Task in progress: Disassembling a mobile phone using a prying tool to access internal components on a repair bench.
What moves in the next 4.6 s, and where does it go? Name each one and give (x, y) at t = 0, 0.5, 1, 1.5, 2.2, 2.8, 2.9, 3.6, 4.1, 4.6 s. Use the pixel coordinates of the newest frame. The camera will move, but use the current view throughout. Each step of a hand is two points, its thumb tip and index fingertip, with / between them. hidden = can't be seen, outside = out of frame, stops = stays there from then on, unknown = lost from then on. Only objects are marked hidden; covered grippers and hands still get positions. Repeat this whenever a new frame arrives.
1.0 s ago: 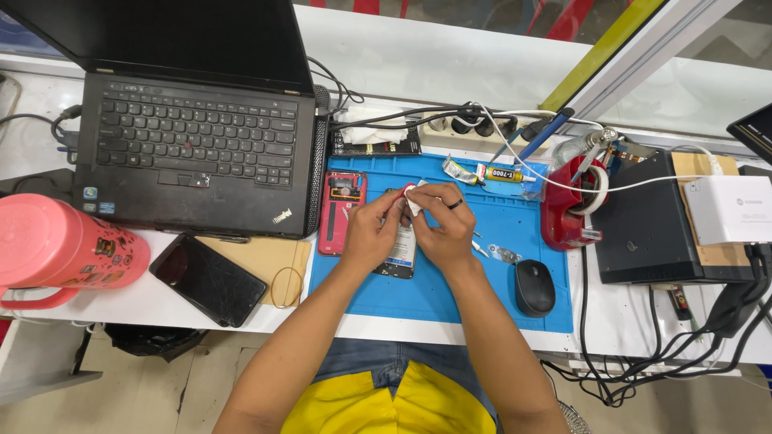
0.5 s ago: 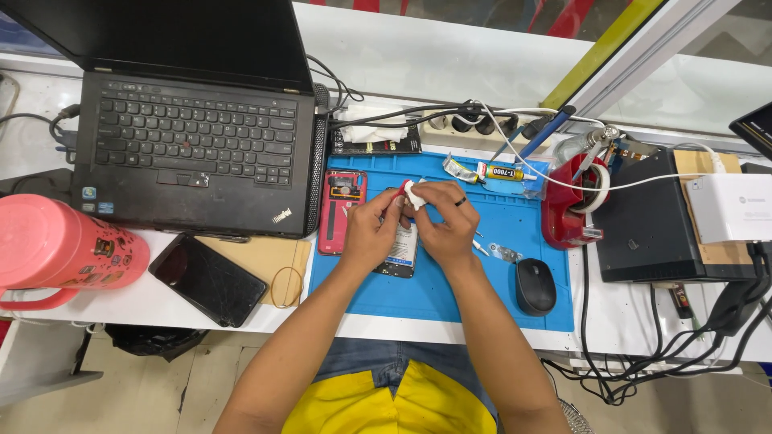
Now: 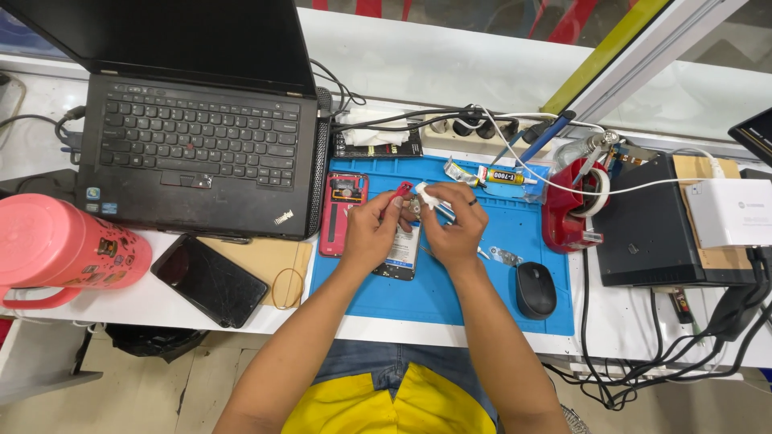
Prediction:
small red plastic prying tool: (402, 190) (406, 197) (407, 197) (397, 188) (405, 196) (403, 194) (402, 194) (434, 210) (440, 242) hidden
crumpled white tissue: (426, 195) (417, 197) (418, 197) (434, 191) (414, 201) (414, 198) (412, 200) (471, 204) (465, 229) (435, 233)
left hand: (399, 200)/(414, 199) (403, 203)/(414, 198) (404, 204)/(415, 201) (393, 198)/(409, 198) (400, 201)/(411, 198) (400, 202)/(412, 199) (399, 201)/(412, 198) (371, 187)/(380, 180) (385, 206)/(380, 197) (389, 208)/(382, 194)
right hand: (431, 197)/(425, 190) (428, 197)/(413, 190) (427, 197)/(415, 190) (433, 190)/(423, 181) (421, 200)/(407, 189) (425, 196)/(411, 187) (421, 199)/(409, 192) (448, 199)/(450, 202) (450, 226)/(458, 224) (413, 229)/(426, 218)

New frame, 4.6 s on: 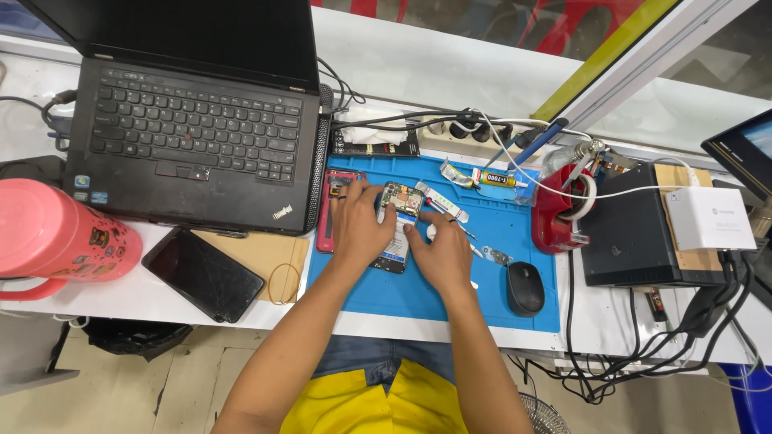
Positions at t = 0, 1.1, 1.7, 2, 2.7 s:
opened phone with exposed battery and circuit board: (397, 228) (389, 201) (399, 212) (405, 216) (408, 216)
left hand: (389, 205)/(382, 191) (400, 198)/(395, 169) (402, 217)/(406, 186) (405, 220)/(409, 187) (408, 219)/(415, 189)
right hand: (411, 226)/(424, 216) (432, 207)/(423, 191) (440, 204)/(437, 199) (434, 200)/(436, 195) (447, 225)/(449, 223)

